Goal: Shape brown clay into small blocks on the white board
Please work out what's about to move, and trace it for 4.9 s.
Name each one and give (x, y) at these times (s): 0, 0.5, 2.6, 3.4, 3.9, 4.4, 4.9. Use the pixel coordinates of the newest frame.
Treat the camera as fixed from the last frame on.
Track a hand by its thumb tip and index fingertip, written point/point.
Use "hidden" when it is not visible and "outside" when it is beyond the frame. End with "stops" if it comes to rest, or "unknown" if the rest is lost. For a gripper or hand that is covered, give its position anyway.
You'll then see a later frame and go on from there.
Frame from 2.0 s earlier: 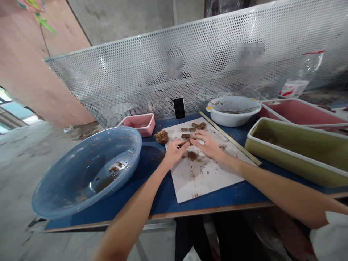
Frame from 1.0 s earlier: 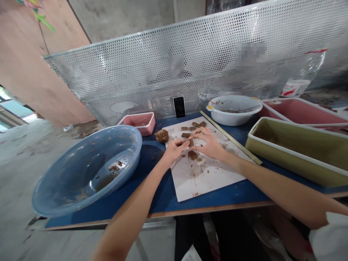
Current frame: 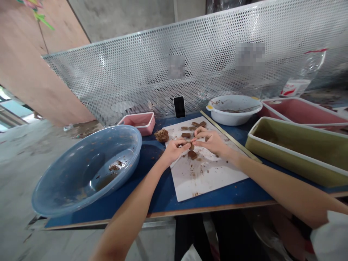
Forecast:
left hand: (193, 144)/(190, 151) (191, 144)/(190, 142) stops
right hand: (191, 143)/(192, 142) (192, 141)/(190, 140) (258, 119)/(271, 126) (204, 153)/(194, 142) stops

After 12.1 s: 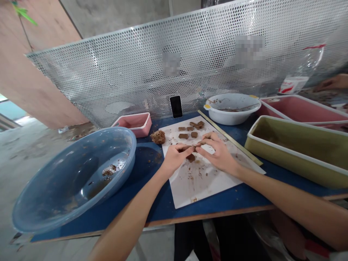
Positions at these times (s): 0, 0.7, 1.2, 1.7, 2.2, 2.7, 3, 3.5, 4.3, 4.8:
left hand: (197, 147)/(196, 155) (191, 155)/(191, 149) (185, 157)/(190, 156) (184, 156)/(190, 153) (184, 156)/(190, 155) (184, 156)/(189, 155) (183, 155)/(189, 152) (182, 155)/(189, 152) (186, 158)/(189, 155) (180, 151)/(187, 151)
right hand: (196, 147)/(197, 148) (193, 148)/(198, 150) (192, 150)/(196, 151) (191, 151)/(197, 154) (191, 150)/(197, 154) (190, 151)/(196, 155) (191, 149)/(196, 155) (194, 149)/(198, 154) (191, 152)/(196, 154) (195, 149)/(197, 155)

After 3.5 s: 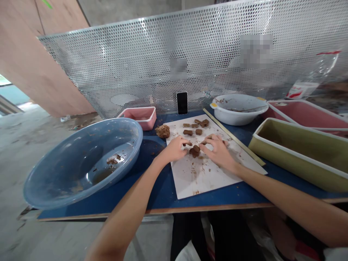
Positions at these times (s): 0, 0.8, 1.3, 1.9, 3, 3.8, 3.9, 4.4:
left hand: (186, 150)/(193, 147) (190, 152)/(193, 150) (184, 145)/(191, 146) (183, 146)/(195, 147) (198, 156)/(196, 142) (189, 142)/(193, 142) (192, 142)/(194, 141) (196, 142)/(195, 146)

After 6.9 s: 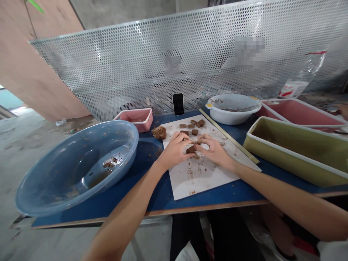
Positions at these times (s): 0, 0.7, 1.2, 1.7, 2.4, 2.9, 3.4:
left hand: (196, 155)/(194, 145) (195, 151)/(194, 147) (196, 151)/(195, 147) (180, 141)/(185, 139) (181, 145)/(192, 146) (185, 148)/(191, 146) (184, 146)/(190, 147)

